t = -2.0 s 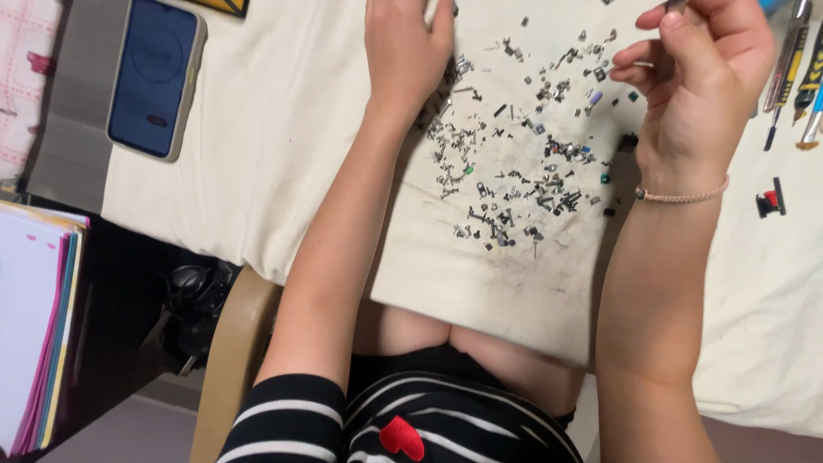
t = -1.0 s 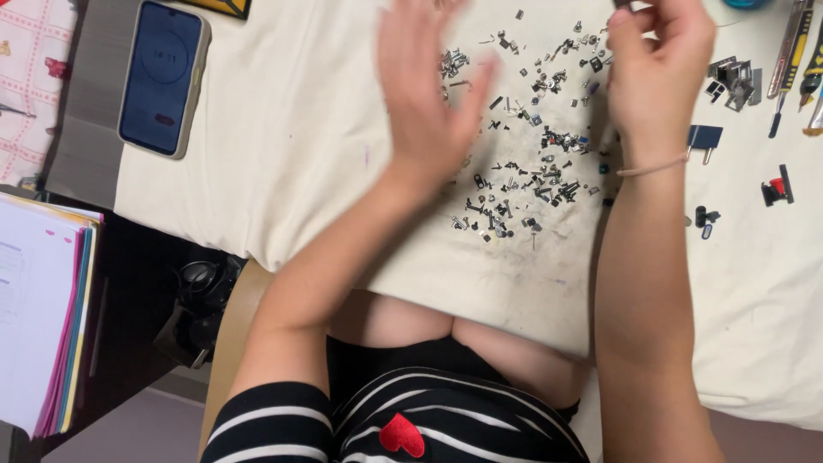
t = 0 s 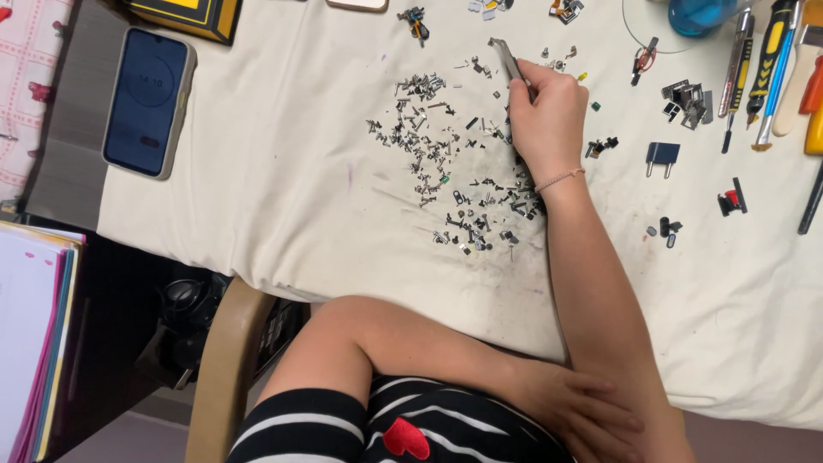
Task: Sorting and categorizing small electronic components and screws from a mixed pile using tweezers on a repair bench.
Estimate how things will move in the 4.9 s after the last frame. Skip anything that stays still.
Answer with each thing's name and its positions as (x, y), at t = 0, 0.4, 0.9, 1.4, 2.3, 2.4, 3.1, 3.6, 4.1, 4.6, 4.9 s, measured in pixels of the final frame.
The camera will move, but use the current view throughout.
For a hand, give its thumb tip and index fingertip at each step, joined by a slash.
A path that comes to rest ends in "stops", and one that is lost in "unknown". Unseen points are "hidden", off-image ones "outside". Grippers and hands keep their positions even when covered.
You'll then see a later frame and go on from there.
curved metal tweezers: (513, 67) (509, 66) (505, 67) (488, 77) (594, 72) (658, 81) (694, 108) (721, 149) (686, 123) (590, 89) (588, 88)
small silver metal clip: (490, 42) (490, 42) (490, 42) (468, 46) (576, 34) (646, 44) (684, 65) hidden hidden hidden hidden
left hand: outside (594, 447)/(620, 460) (603, 452)/outside (603, 452)/outside outside outside outside outside outside (598, 459)/outside (599, 462)/outside
right hand: (522, 83)/(507, 93) (520, 82)/(502, 79) (511, 80)/(511, 62) (491, 91)/(486, 77) (592, 90)/(600, 67) (648, 99)/(663, 78) (687, 130)/(700, 107) (714, 173)/(724, 151) (684, 154)/(687, 137) (598, 99)/(593, 80) (597, 98)/(590, 82)

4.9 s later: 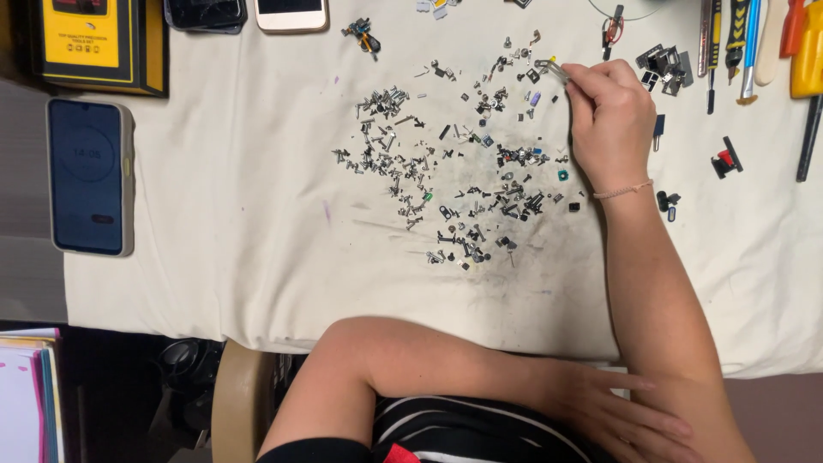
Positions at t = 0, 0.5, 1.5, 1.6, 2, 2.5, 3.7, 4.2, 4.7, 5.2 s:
curved metal tweezers: (563, 75) (714, 83) (597, 103) (597, 103) (604, 102) (593, 108) (594, 67) (565, 98) (563, 97) (589, 19)
small dark green square chip: (568, 91) (568, 91) (568, 91) (568, 91) (568, 91) (565, 99) (571, 8) stops
small purple component: (534, 98) (534, 98) (534, 98) (534, 98) (534, 98) (534, 98) (534, 98) (534, 98) (535, 103) (568, 16)
left hand: (643, 462)/outside outside outside outside outside outside (646, 449)/(688, 460) (645, 453)/(690, 462) (650, 461)/outside (644, 455)/(683, 460)
right hand: (574, 83)/(564, 68) (717, 97)/(719, 73) (609, 111)/(601, 96) (611, 109)/(601, 98) (614, 109)/(607, 96) (607, 112)/(598, 103) (605, 73)/(594, 63) (588, 99)/(570, 95) (588, 93)/(562, 91) (620, 31)/(594, 17)

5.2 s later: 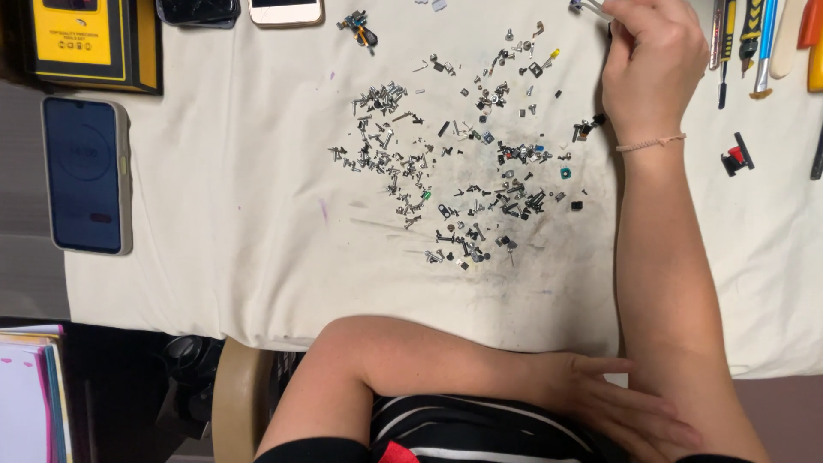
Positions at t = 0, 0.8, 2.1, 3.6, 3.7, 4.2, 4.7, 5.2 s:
curved metal tweezers: (598, 9) (612, 17) (600, 15) (503, 130) (509, 132) (506, 139) stops
small yellow component: (554, 54) (554, 54) (574, 8) stops
right hand: (630, 21)/(603, 6) (628, 28)/(614, 18) (622, 23)/(602, 14) (507, 132)/(497, 124) (516, 139)/(504, 130) (515, 144)/(502, 136) (510, 141)/(497, 139) (520, 140)/(505, 137)

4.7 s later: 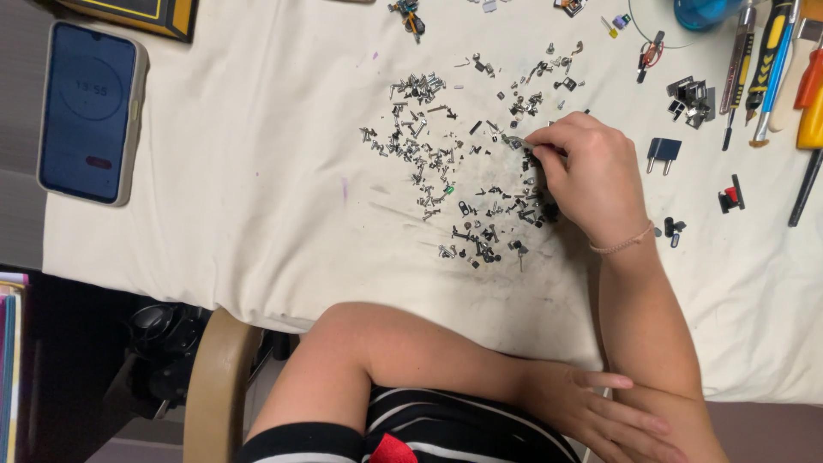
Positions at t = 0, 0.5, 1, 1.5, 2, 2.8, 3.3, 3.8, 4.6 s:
curved metal tweezers: (530, 145) (532, 144) (644, 56) (634, 37) (556, 122) (515, 153) (520, 146) (626, 79) (649, 57)
left hand: outside outside outside/(683, 462) outside/(683, 462) outside/(686, 461) outside/(677, 460) (634, 460)/(675, 461) outside/(677, 460) outside/(685, 458)
right hand: (540, 147)/(528, 144) (548, 148)/(534, 143) (657, 59)/(646, 48) (650, 48)/(640, 37) (558, 129)/(549, 121) (525, 163)/(520, 158) (526, 151)/(521, 146) (628, 91)/(618, 87) (651, 65)/(647, 49)

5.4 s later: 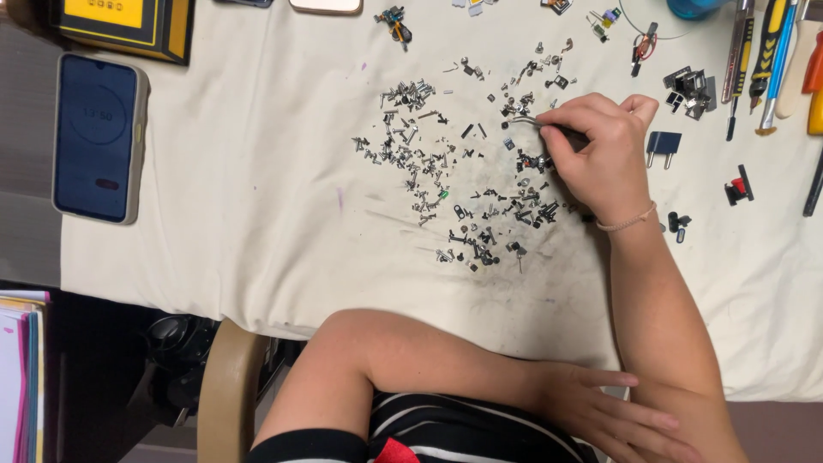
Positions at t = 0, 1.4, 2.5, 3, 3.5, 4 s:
curved metal tweezers: (540, 123) (617, 49) (540, 121) (539, 103) (538, 0) (552, 95)
left hand: outside outside/(696, 458) outside/(694, 462) (630, 461)/(668, 462) (622, 449)/(654, 454) (623, 456)/(667, 452)
right hand: (545, 124)/(536, 128) (631, 55)/(614, 51) (546, 123)/(536, 124) (539, 107)/(535, 104) (532, 4)/(546, 13) (550, 95)/(541, 92)

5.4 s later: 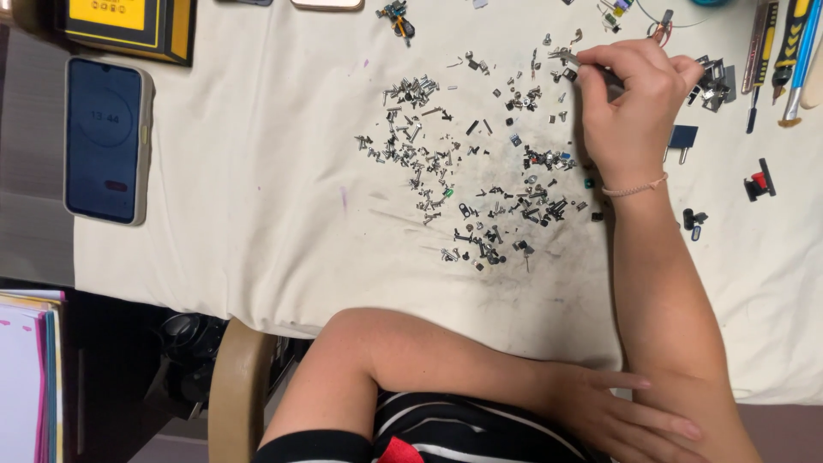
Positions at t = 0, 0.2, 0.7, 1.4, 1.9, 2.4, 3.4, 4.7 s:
curved metal tweezers: (583, 64) (565, 63) (546, 71) (552, 70) (635, 40) (633, 33) (517, 80) (628, 42)
tiny dark metal strip: (534, 54) (534, 54) (534, 54) (531, 54) (610, 28) hidden hidden hidden
right hand: (590, 64)/(575, 63) (566, 73)/(564, 64) (558, 80)/(551, 73) (565, 76)/(557, 75) (646, 42)/(637, 44) (638, 38)/(632, 36) (519, 86)/(520, 78) (634, 53)/(645, 44)

